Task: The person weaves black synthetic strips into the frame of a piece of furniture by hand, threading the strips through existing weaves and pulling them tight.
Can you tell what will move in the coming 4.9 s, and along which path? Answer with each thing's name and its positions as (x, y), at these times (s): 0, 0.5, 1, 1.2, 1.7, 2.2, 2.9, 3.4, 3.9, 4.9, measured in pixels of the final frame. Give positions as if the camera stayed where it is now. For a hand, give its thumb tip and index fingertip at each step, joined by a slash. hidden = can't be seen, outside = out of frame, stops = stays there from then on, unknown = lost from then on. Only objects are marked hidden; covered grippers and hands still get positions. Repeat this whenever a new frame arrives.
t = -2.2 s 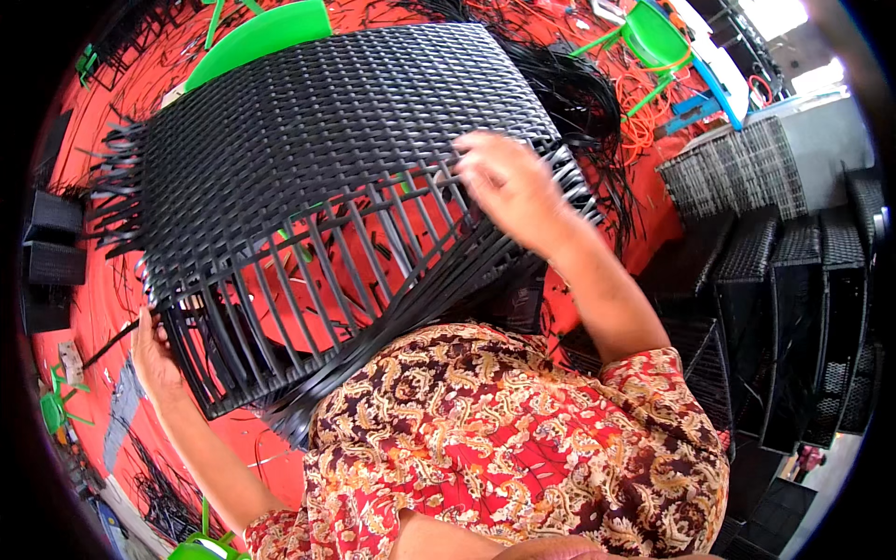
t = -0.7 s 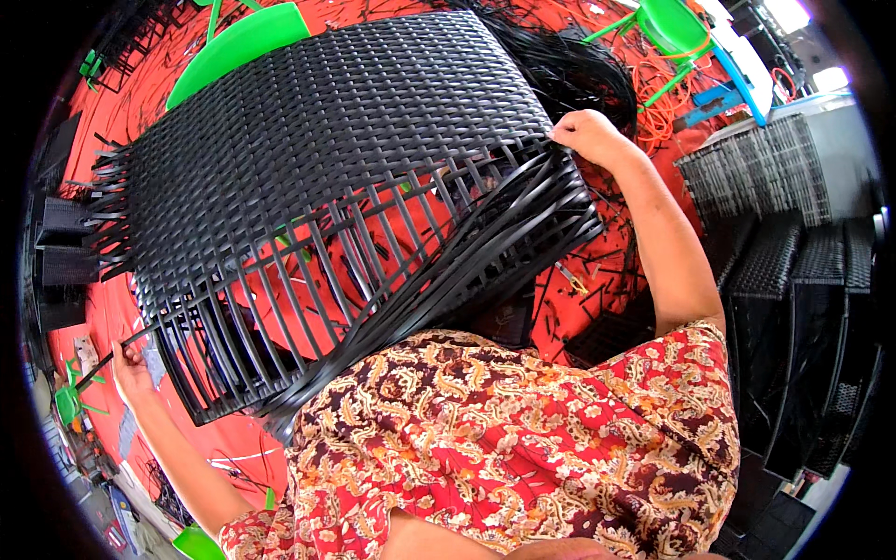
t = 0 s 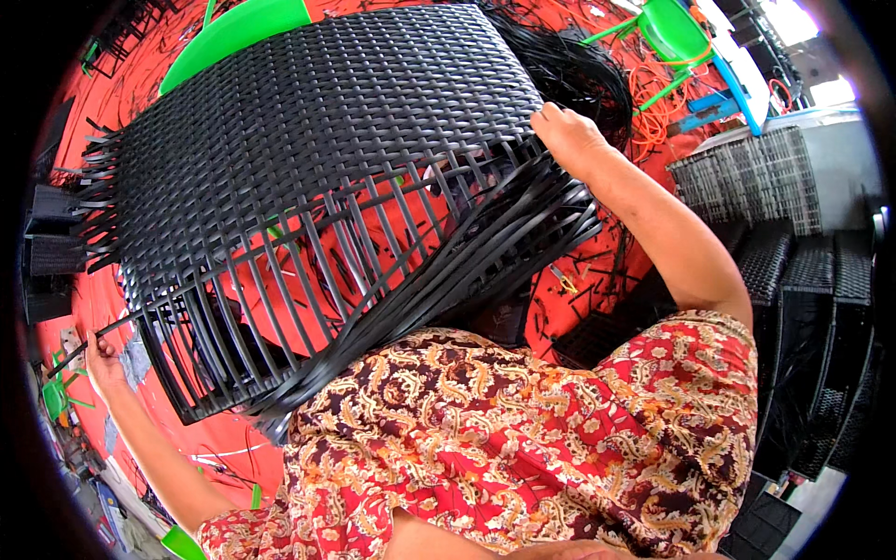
black synthetic strip: (315, 224) (312, 228) (311, 228) (310, 228) (308, 229) (332, 223) (307, 233) (283, 240) (277, 218) (317, 193)
left hand: (90, 332)/(94, 330) (98, 342)/(103, 339) (103, 346)/(109, 342) (104, 347)/(109, 343) (104, 351)/(108, 347) (94, 373)/(99, 374) (154, 319)/(128, 287) (198, 297)/(198, 257) (200, 265)/(197, 238) (156, 272)/(147, 243)
right hand: (547, 134)/(540, 126) (544, 154)/(541, 142) (538, 156)/(530, 146) (533, 160)/(521, 145) (526, 146)/(532, 134) (572, 133)/(572, 129) (491, 171)/(482, 143) (391, 201)/(365, 165) (355, 190)/(342, 162) (253, 228)/(240, 191)

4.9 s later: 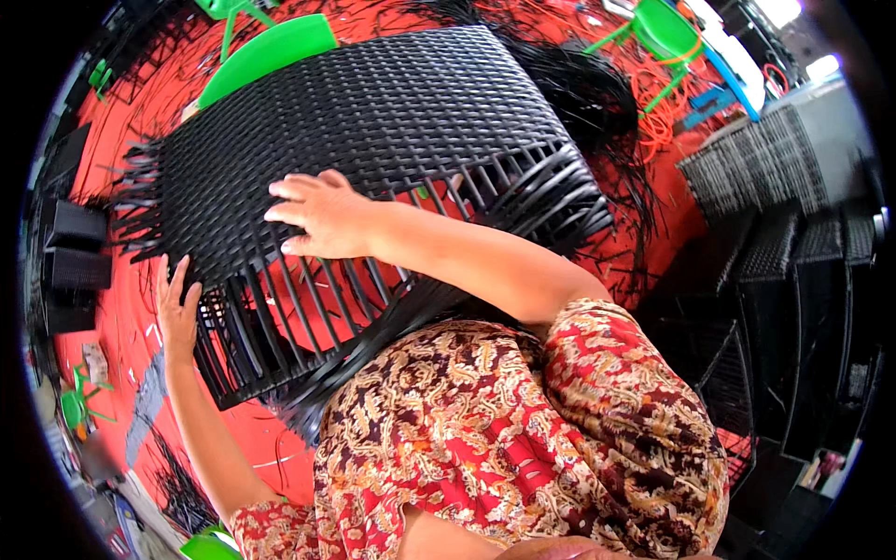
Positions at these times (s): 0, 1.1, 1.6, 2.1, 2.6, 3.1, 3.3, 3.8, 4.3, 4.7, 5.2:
black woven furniture frame: (361, 171) (361, 171) (361, 171) (361, 171) (355, 178) (343, 160) (331, 140) (347, 186) (350, 205) stops
black synthetic strip: hidden (519, 176) (459, 218) (379, 225) (436, 230) (387, 198) (338, 170) (367, 244) (498, 138) (527, 132) (548, 146)
bundle of black strips: (427, 301) (459, 258) (522, 217) (522, 217) (465, 273) (442, 258) (432, 247) (454, 284) (454, 303) stops
left hand: (194, 287)/(184, 259) (521, 174)/(510, 177) (398, 251)/(396, 276) (341, 285)/(348, 302) (407, 258)/(414, 277) (361, 232)/(370, 254) (321, 205)/(334, 229) (341, 279)/(354, 299) (469, 153)/(456, 177) (509, 139)/(503, 163) (528, 175)/(531, 158)
right hand: (292, 244)/(278, 210) (565, 195)/(544, 178) (460, 254)/(412, 247) (675, 149)/(642, 134) (618, 192)/(590, 196) (641, 140)/(616, 147) (643, 107)/(613, 112) (635, 204)/(641, 178) (607, 101)/(603, 96) (613, 142)/(614, 142) (605, 137)/(610, 141)

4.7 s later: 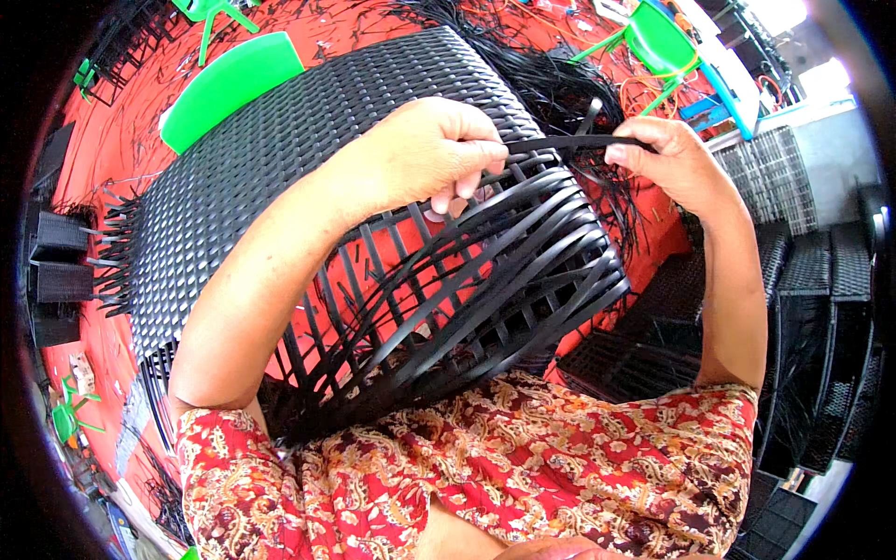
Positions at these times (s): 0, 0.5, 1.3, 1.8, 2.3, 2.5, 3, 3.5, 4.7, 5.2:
black synthetic strip: (525, 146) (541, 156) (536, 179) (538, 171) (511, 169) (497, 175) (491, 160) (470, 175) (438, 189) (415, 167)
left hand: (509, 155)/(502, 178) (520, 185)/(524, 168) (515, 202)/(508, 193) (526, 184)/(520, 172) (497, 188)/(493, 176) (482, 198)/(479, 190) (482, 169)/(484, 168) (454, 196)/(450, 187) (432, 211)/(428, 207) (407, 167)/(407, 171)
right hand: (608, 156)/(608, 156) (598, 149)/(602, 152) (571, 165)/(573, 169) (567, 157)/(571, 157) (525, 156)/(539, 160) (523, 171)/(545, 170) (503, 155)/(506, 146) (497, 171)/(516, 171) (452, 191)/(466, 191) (431, 173)/(426, 157)

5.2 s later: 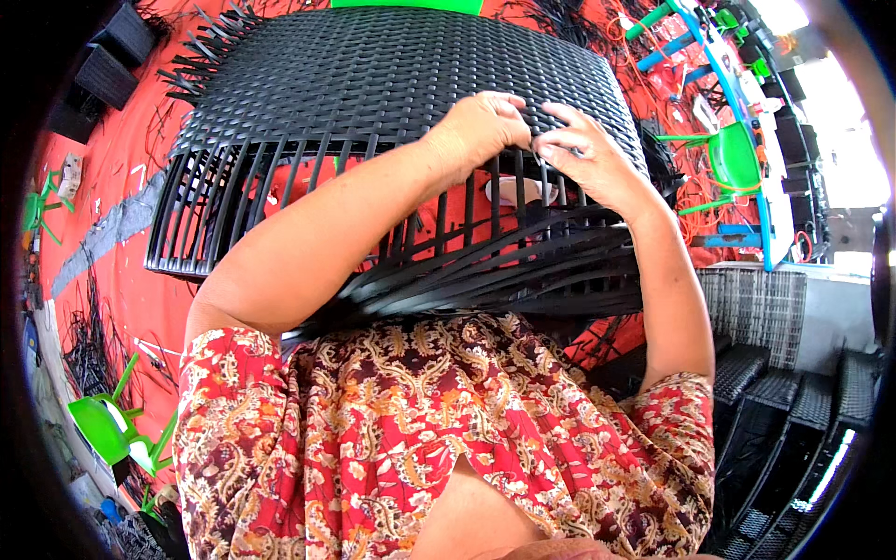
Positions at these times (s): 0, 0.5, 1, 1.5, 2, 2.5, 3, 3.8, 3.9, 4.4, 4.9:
black synthetic strip: (532, 146) (503, 168) (477, 145) (459, 163) (427, 134) (430, 157) (384, 124) (392, 150) (392, 151) (337, 116) (354, 135)
left hand: (528, 142)/(525, 145) (482, 187)/(480, 181) (473, 147)/(471, 154) (446, 177)/(443, 170) (419, 130)/(416, 136) (411, 170)/(413, 152) (365, 104)/(373, 108) (375, 159)/(379, 150) (375, 157)/(378, 151) (327, 105)/(336, 106) (344, 151)/(346, 139)
right hand: (543, 158)/(541, 144) (514, 184)/(531, 186) (494, 154)/(488, 142) (471, 164)/(490, 165) (439, 134)/(447, 140) (444, 156)/(455, 162) (427, 89)/(429, 86) (401, 147)/(421, 151) (400, 148)/(420, 150) (346, 118)/(354, 121) (363, 128)/(381, 144)

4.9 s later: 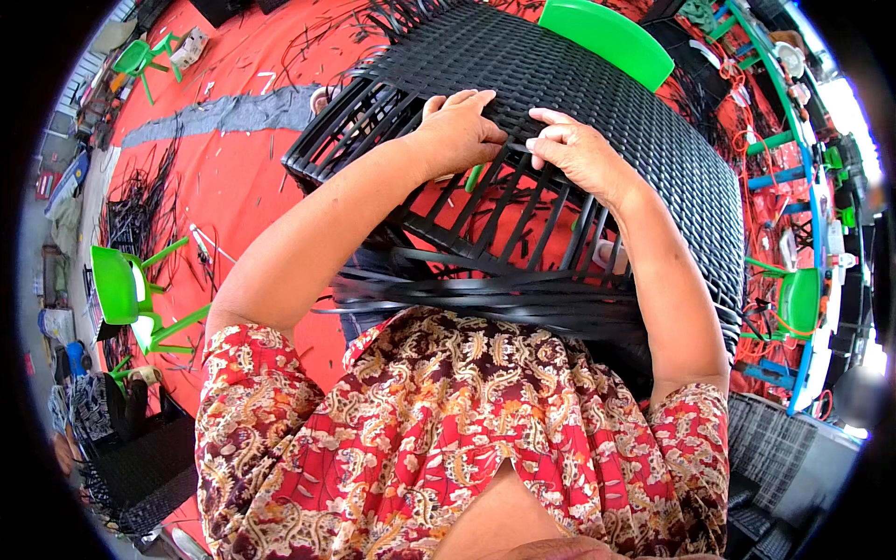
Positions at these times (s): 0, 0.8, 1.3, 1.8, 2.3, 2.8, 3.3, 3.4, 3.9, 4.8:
black synthetic strip: (515, 146) (484, 112) (494, 138) (453, 92) (465, 115) (423, 84) (437, 100) (440, 99) (402, 50) (400, 76)
left hand: (498, 155)/(502, 145) (466, 106)/(461, 109) (470, 138)/(478, 133) (440, 81)/(444, 80) (447, 121)/(452, 116) (413, 83)/(410, 80) (417, 106)/(430, 97) (418, 106)/(427, 100) (387, 63)/(385, 69) (386, 85)/(386, 89)
right hand: (531, 144)/(537, 165) (491, 117)/(501, 138) (507, 137)/(515, 154) (460, 101)/(468, 116) (469, 117)/(484, 133) (431, 90)/(440, 107) (446, 104)/(454, 116) (447, 103)/(456, 115) (422, 67)/(429, 62) (415, 79)/(427, 92)

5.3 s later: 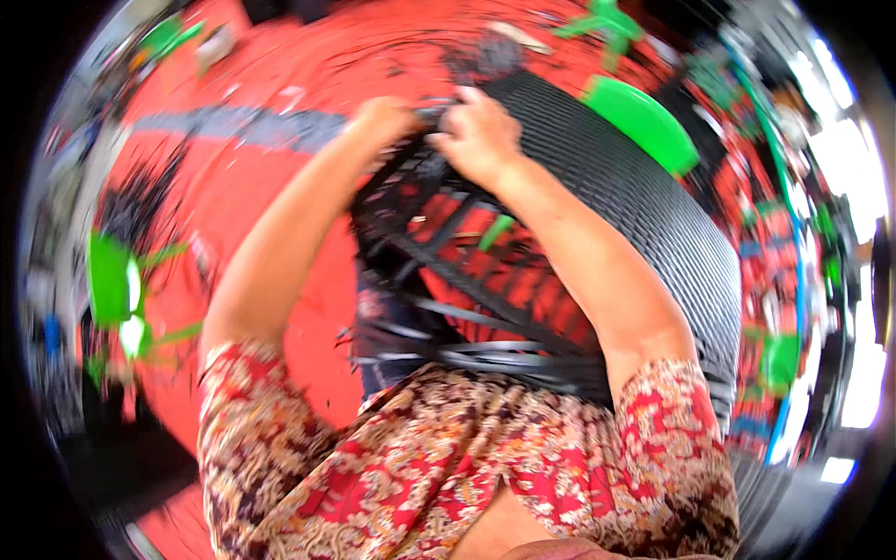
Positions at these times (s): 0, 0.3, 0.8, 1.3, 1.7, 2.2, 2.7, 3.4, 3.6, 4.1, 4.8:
black synthetic strip: (483, 175) (552, 245) (581, 269) (592, 276) (587, 269) (523, 234) (532, 228) (514, 208) (564, 232) (628, 289) hidden
bundle of black strips: (497, 350) (497, 350) (497, 350) (497, 350) (497, 350) (497, 350) (497, 350) (497, 350) (497, 350) (497, 350) (557, 384)
left hand: (408, 136)/(409, 131) (231, 93)/(230, 95) (315, 103)/(318, 112) (258, 82)/(259, 87) (260, 78)/(256, 74) (431, 179)/(462, 158) (439, 160)/(456, 135) (393, 107)/(380, 99) (385, 104)/(385, 87) (344, 92)/(344, 85) (676, 334)/(672, 329)
right hand: (439, 137)/(454, 124) (504, 379)/(512, 361) (737, 373)/(750, 355) (714, 370)/(719, 350) (681, 350)/(691, 338) (627, 311)/(630, 273) (588, 268)/(595, 237) (528, 225)/(536, 184) (529, 225)/(538, 188) (670, 322)/(671, 302) (690, 409)/(697, 384)

